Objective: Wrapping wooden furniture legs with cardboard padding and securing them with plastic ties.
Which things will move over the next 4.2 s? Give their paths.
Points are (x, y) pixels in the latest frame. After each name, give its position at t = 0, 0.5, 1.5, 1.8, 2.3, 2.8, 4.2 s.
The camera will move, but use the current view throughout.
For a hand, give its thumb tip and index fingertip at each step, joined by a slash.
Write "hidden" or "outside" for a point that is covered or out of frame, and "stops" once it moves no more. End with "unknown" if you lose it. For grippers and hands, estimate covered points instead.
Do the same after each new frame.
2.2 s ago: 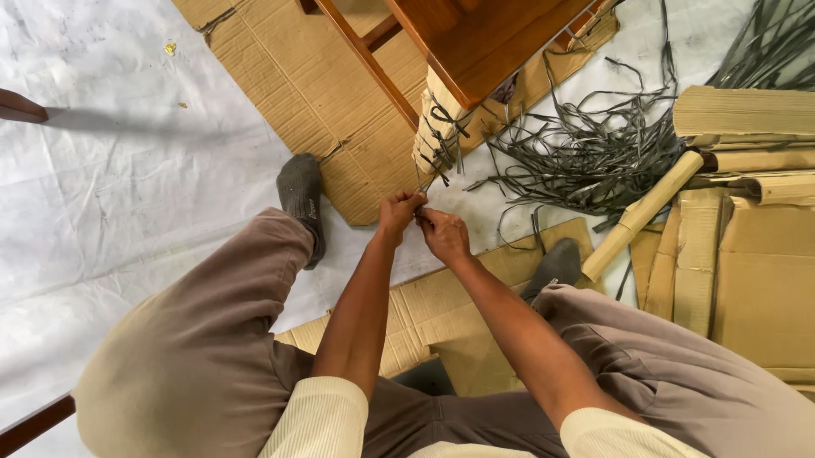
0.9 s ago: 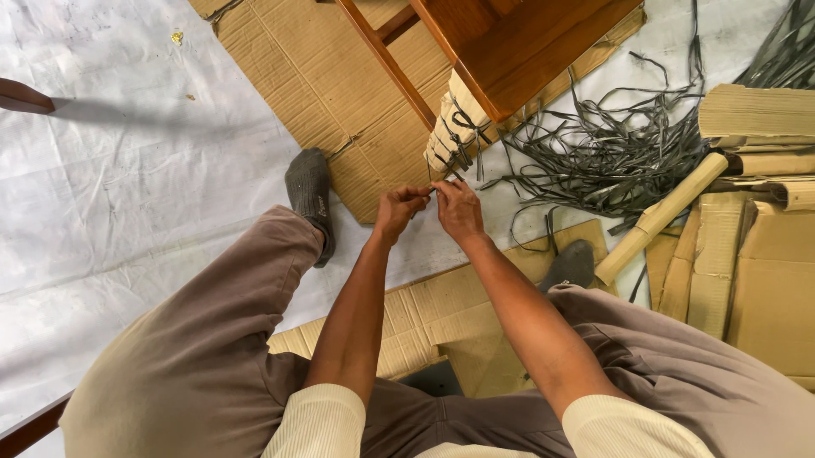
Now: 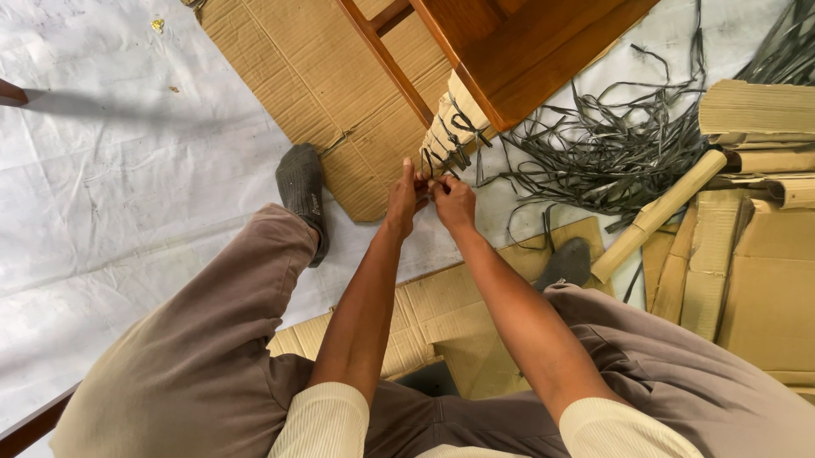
black plastic tie: (427, 178) (428, 179) (435, 163) (434, 160) (434, 154) (432, 165) (433, 163)
small metal snips: hidden hidden (477, 170) (476, 170) (454, 166) (455, 170) (449, 171)
left hand: (406, 160)/(426, 180) (422, 187)/(426, 176) (414, 164)/(409, 165) (415, 156)/(409, 158) (414, 164)/(423, 156) (423, 175)/(428, 170) (428, 157)/(428, 166)
right hand: (431, 180)/(431, 183) (433, 186)/(433, 181) (460, 174)/(465, 176) (462, 171)/(466, 174) (446, 177)/(446, 169) (437, 170)/(433, 163) (436, 166)/(434, 172)

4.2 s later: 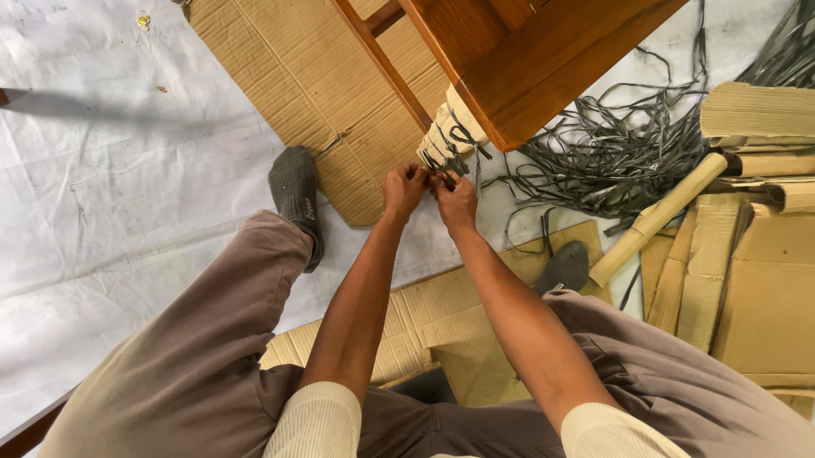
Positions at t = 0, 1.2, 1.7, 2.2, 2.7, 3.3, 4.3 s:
small metal snips: (447, 181) (443, 184) (447, 188) (448, 181) (444, 179) (472, 178) (612, 126)
left hand: (425, 166)/(425, 174) (426, 183)/(426, 173) (417, 175)/(419, 166) (417, 167)/(414, 161) (420, 164)/(415, 161) (429, 181)/(425, 175) (624, 210)/(624, 185)
right hand: (433, 175)/(431, 181) (432, 183)/(430, 178) (434, 183)/(438, 184) (434, 175)/(434, 183) (433, 177)/(431, 184) (468, 178)/(461, 180) (606, 113)/(589, 117)

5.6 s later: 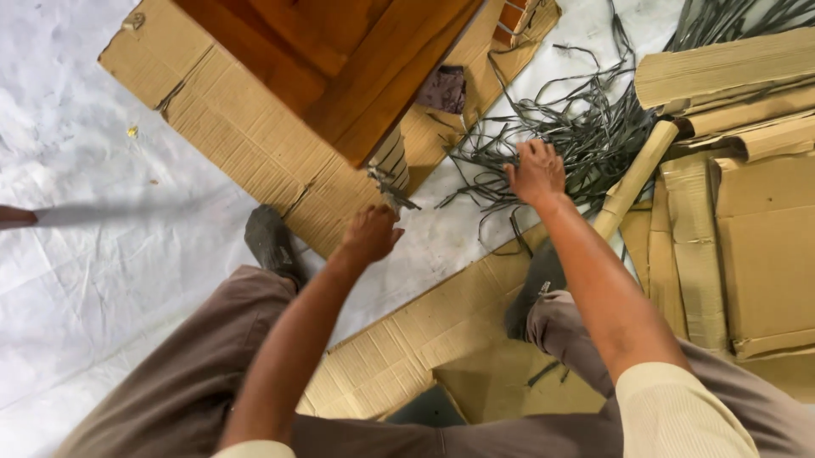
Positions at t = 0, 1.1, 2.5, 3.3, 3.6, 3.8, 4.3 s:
wooden chair: (350, 57) (350, 57) (350, 57) (343, 62) (352, 62) (364, 49) (400, 13)
tangled pile of black plastic ties: (579, 146) (600, 151) (526, 178) stops
left hand: (402, 233)/(393, 220) (418, 261)/(398, 221) (300, 223)/(271, 229) (309, 229)/(317, 242) (311, 230)/(319, 249) (322, 226)/(331, 238) (357, 203)/(371, 207)
right hand: (506, 165)/(517, 147) (547, 189)/(544, 165) (283, 116)/(281, 67) (362, 99)/(433, 49) (379, 96)/(445, 45) (385, 49)/outside outside

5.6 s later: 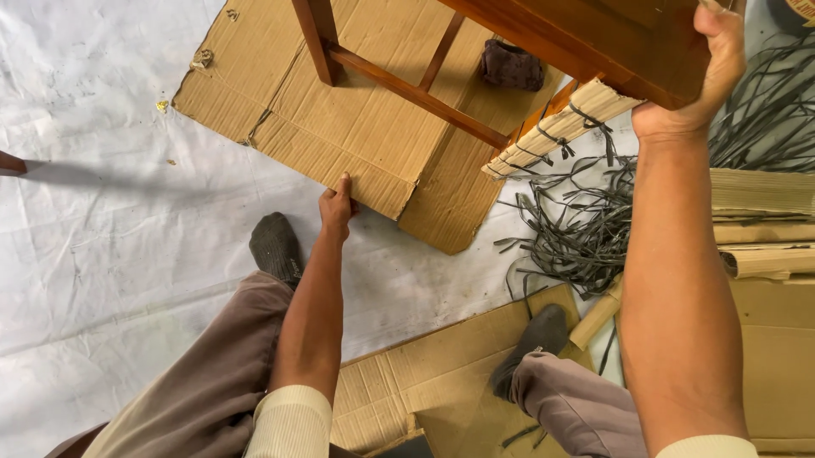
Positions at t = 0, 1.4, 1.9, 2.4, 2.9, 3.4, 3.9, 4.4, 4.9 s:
wooden chair: (548, 38) (483, 101) (496, 107) (526, 113) stops
large flat cardboard sheet: (363, 127) (370, 217) (380, 212) (409, 229) stops
rolled cardboard strip: (599, 316) (599, 316) (599, 316) (599, 316) (658, 261) (648, 257) (649, 274) (507, 265) (479, 233)
left hand: (345, 173)/(351, 188) (359, 263)/(363, 276) (378, 267)/(372, 281) (459, 288)/(446, 290) (468, 295)/(459, 297) (468, 295)/(457, 298) (482, 275)/(476, 283) (480, 258)/(474, 243) (431, 234)/(435, 218)
right hand: (704, 13)/outside (699, 132)/(685, 114) (741, 127)/(715, 95) (683, 202)/(660, 196) (608, 289)/(628, 290) (598, 288)/(605, 295) (601, 264)/(606, 260) (436, 286)/(440, 277) (529, 255)/(532, 234)

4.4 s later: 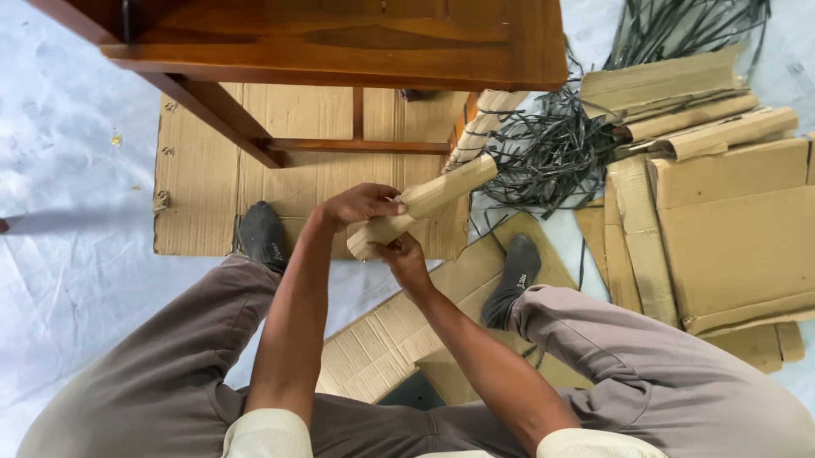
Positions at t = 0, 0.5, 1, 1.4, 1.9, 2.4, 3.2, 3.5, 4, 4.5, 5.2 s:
wooden chair: (344, 45) (344, 45) (344, 45) (344, 45) (344, 45) (344, 45) (340, 78) (306, 96) (300, 97) (272, 72) (242, 52)
rolled cardboard strip: (423, 204) (395, 184) (363, 160) (356, 155) (358, 153) (363, 152) (351, 172) (334, 185) (327, 182) (321, 160) (325, 158)
left hand: (402, 205)/(402, 197) (361, 199)/(364, 185) (344, 164)/(351, 157) (337, 158)/(331, 128) (306, 167)/(320, 134) (340, 162)/(320, 151) (326, 184)/(307, 180) (305, 195)/(287, 191) (304, 198)/(286, 190) (303, 175)/(284, 173) (309, 179)/(289, 180)
right hand: (373, 243)/(376, 235) (452, 196)/(454, 177) (422, 183)/(434, 172) (413, 178)/(406, 146) (411, 167)/(407, 145) (413, 166)/(411, 139) (388, 182)/(384, 164) (369, 199)/(364, 180) (366, 192)/(367, 179) (364, 161)/(362, 149) (366, 157)/(363, 145)

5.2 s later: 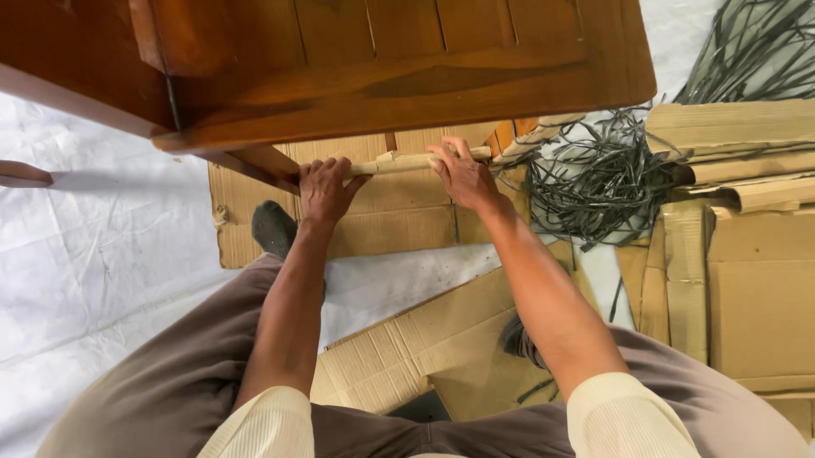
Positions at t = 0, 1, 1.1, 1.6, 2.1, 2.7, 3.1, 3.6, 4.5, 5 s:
wooden chair: (369, 76) (417, 113) stops
rolled cardboard strip: (395, 164) (402, 169) (403, 170) (420, 179) stops
black plastic tie: hidden hidden hidden (538, 193) (504, 232) (490, 220) (487, 225) (505, 249) (511, 239) (499, 242)
left hand: (368, 178)/(347, 177) (368, 188)/(345, 161) (370, 190)/(345, 158) (406, 179)/(377, 139) (498, 206)/(496, 214) (464, 184)/(463, 189) (463, 190)/(463, 193) (454, 199)/(449, 164) (462, 217)/(453, 231) (448, 251)/(449, 245)
right hand: (434, 163)/(431, 149) (551, 220)/(555, 206) (550, 218)/(551, 206) (549, 197)/(547, 193) (519, 226)/(510, 228) (508, 238)/(504, 242) (500, 243)/(498, 248) (531, 242)/(536, 250) (466, 254)/(467, 250) (467, 260)/(465, 255)

